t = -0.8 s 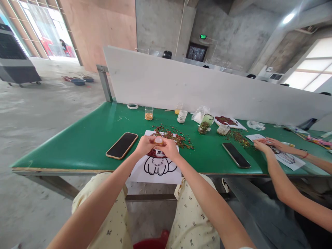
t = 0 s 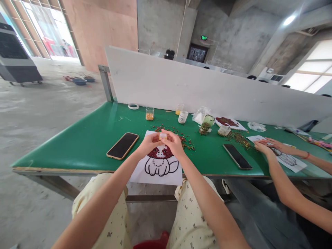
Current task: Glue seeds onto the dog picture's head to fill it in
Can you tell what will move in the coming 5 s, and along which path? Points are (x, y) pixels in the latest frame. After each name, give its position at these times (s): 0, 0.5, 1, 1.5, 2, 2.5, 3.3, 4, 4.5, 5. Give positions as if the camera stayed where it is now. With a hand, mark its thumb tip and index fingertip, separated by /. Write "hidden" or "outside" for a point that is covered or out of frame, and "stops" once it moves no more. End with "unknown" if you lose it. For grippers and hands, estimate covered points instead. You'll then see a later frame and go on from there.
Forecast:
right hand: (160, 139)/(161, 133) (158, 144)/(159, 134) (156, 147)/(155, 137) (156, 147)/(155, 139) (156, 147)/(155, 140) (156, 147)/(156, 141) (160, 139)/(157, 133) (158, 142)/(161, 134) (157, 147)/(158, 135) (156, 147)/(157, 138)

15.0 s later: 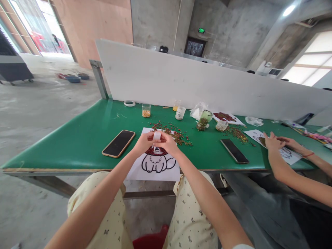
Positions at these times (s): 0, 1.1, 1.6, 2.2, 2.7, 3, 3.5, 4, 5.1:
small white glue bottle with yellow label: (157, 136) hidden (197, 134) (198, 131) (198, 128) (198, 128) stops
left hand: (162, 141)/(162, 135) (165, 144)/(166, 128) (147, 142)/(149, 131) (135, 144)/(136, 140) (135, 150)/(138, 153) (137, 162)/(141, 168) (134, 172)/(140, 176) (134, 172)/(139, 178) (135, 175)/(142, 181)
right hand: (153, 145)/(154, 134) (160, 137)/(157, 128) (196, 129)/(196, 131) (197, 131)/(199, 129) (195, 130)/(200, 127) (195, 131)/(202, 124) (187, 132)/(186, 134) (183, 132)/(183, 133) (157, 146)/(157, 148)

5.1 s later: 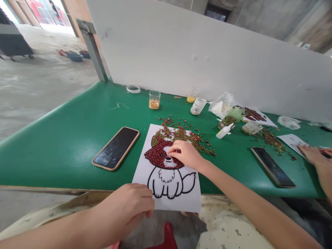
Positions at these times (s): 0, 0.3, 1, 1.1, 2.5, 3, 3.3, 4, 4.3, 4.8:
left hand: (137, 209)/(148, 221) (139, 209)/(150, 222) (140, 209)/(151, 222) (140, 209)/(151, 222) (142, 211)/(151, 225) (141, 211)/(151, 225) (142, 213)/(151, 226) (142, 217)/(149, 229) (142, 217)/(150, 230) (141, 217)/(147, 230)
right hand: (169, 154)/(169, 156) (171, 154)/(171, 157) (170, 154)/(171, 157) (170, 154)/(170, 156) (207, 131)/(205, 131) (205, 132)/(204, 134) (204, 133)/(204, 135) (170, 154)/(171, 156) stops

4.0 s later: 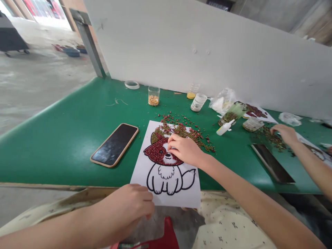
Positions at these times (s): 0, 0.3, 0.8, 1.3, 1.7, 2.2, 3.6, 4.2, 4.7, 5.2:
right hand: (170, 150)/(170, 153) (169, 151)/(170, 155) (169, 151)/(170, 152) (169, 150)/(169, 152) (168, 151)/(168, 152) (170, 148)/(170, 151) (169, 150)/(170, 153) (209, 129)/(209, 129) (207, 133)/(204, 134) (205, 134)/(197, 136)

